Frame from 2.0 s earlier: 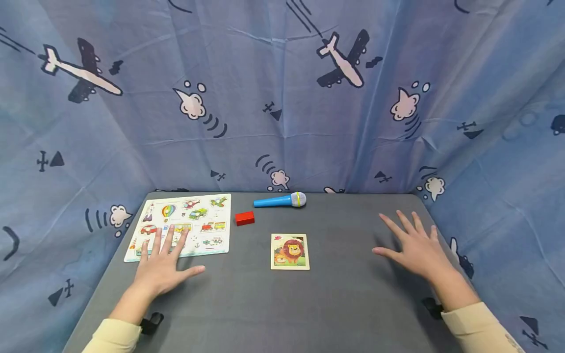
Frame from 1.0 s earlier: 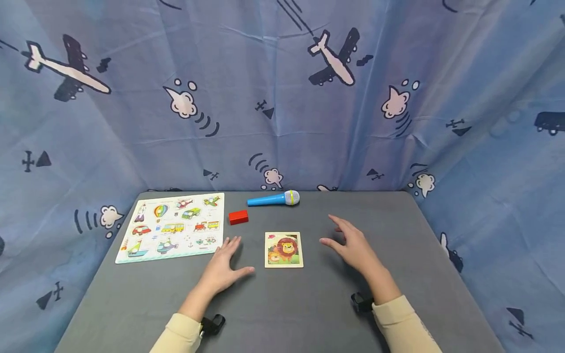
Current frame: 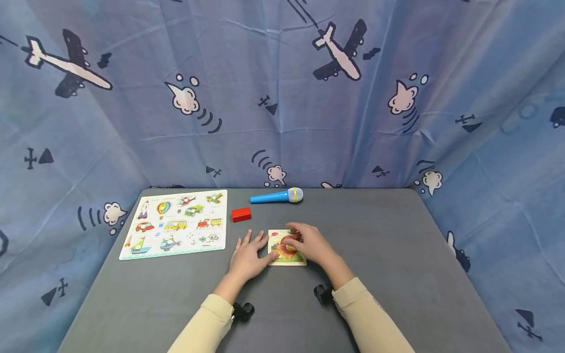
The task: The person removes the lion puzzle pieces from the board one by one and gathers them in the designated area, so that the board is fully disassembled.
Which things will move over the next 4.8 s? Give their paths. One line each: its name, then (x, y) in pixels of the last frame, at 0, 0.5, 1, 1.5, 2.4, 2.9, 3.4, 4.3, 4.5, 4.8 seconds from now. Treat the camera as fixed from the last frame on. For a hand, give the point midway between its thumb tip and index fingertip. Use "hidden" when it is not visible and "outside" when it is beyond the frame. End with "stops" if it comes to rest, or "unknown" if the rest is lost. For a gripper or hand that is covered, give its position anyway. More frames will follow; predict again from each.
cream puzzle piece with red logo: (275, 234) (275, 234) (275, 234) (275, 234) (277, 235) (276, 234) (285, 231) (313, 229) (317, 228) (322, 229)
right hand: (294, 233) (286, 234) (285, 236) (284, 237) (284, 236) (286, 232) (295, 226) (322, 223) (326, 222) (331, 222)

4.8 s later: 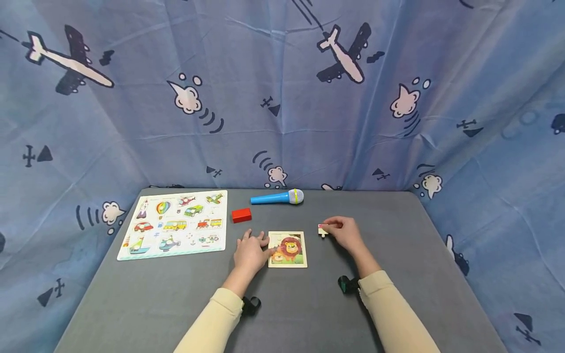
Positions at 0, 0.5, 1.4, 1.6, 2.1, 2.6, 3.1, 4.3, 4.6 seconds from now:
cream puzzle piece with brown mane edge: (288, 238) (288, 238) (288, 238) (288, 238) (288, 238) (288, 238) hidden (289, 231) (297, 225)
right hand: (332, 224) (334, 225) (328, 218) (324, 219) (307, 225) (293, 232) (288, 239) (295, 229) (303, 223)

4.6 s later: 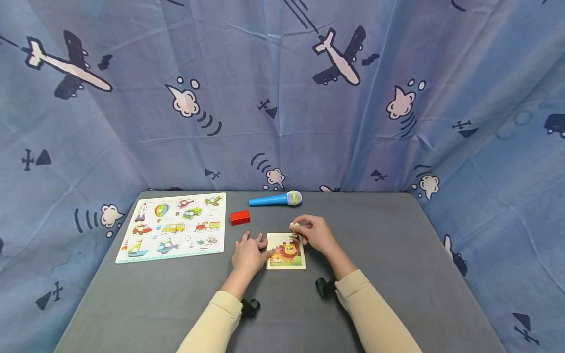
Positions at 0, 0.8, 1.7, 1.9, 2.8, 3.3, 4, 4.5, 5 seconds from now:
cream puzzle piece with brown mane edge: (295, 227) (329, 221) (336, 230) stops
right hand: (301, 225) (338, 219) (346, 227) (348, 227) (327, 217) (310, 224) (300, 242) stops

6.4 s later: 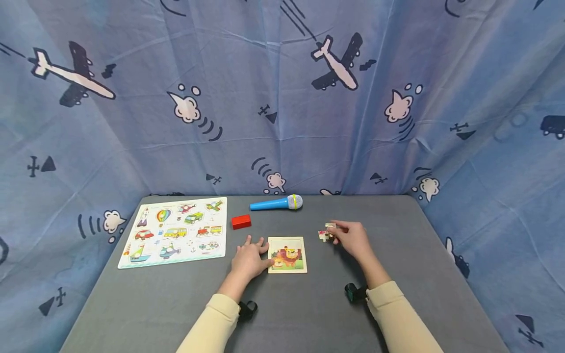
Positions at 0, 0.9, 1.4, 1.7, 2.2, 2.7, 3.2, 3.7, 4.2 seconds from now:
corner puzzle piece with mane and dark leaves: (331, 227) (354, 232) stops
right hand: (338, 224) (362, 227) (363, 228) (360, 223) (343, 225) (326, 226) (308, 234) (288, 247) (285, 254)

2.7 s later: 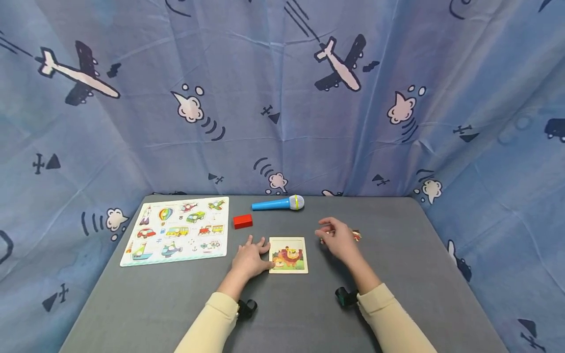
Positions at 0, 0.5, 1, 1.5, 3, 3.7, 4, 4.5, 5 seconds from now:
puzzle piece with greenery and orange cub ear: (277, 254) (277, 254) (277, 254) (278, 254) (309, 234) (325, 245) (327, 249) stops
right hand: (327, 227) (309, 234) (289, 247) (286, 254) (318, 233) (336, 243) (338, 246) (338, 242) (326, 237)

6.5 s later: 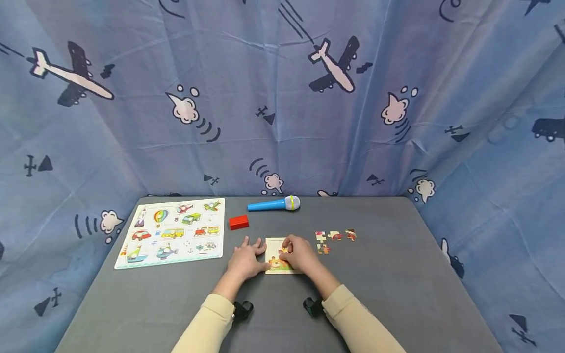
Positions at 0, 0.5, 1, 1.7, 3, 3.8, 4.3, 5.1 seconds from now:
orange-brown puzzle piece with lion face: (285, 252) (284, 248) (301, 249) (334, 248) (337, 249) stops
right hand: (291, 251) (290, 248) (309, 239) (341, 237) (341, 237) (312, 243) (297, 252) (300, 256)

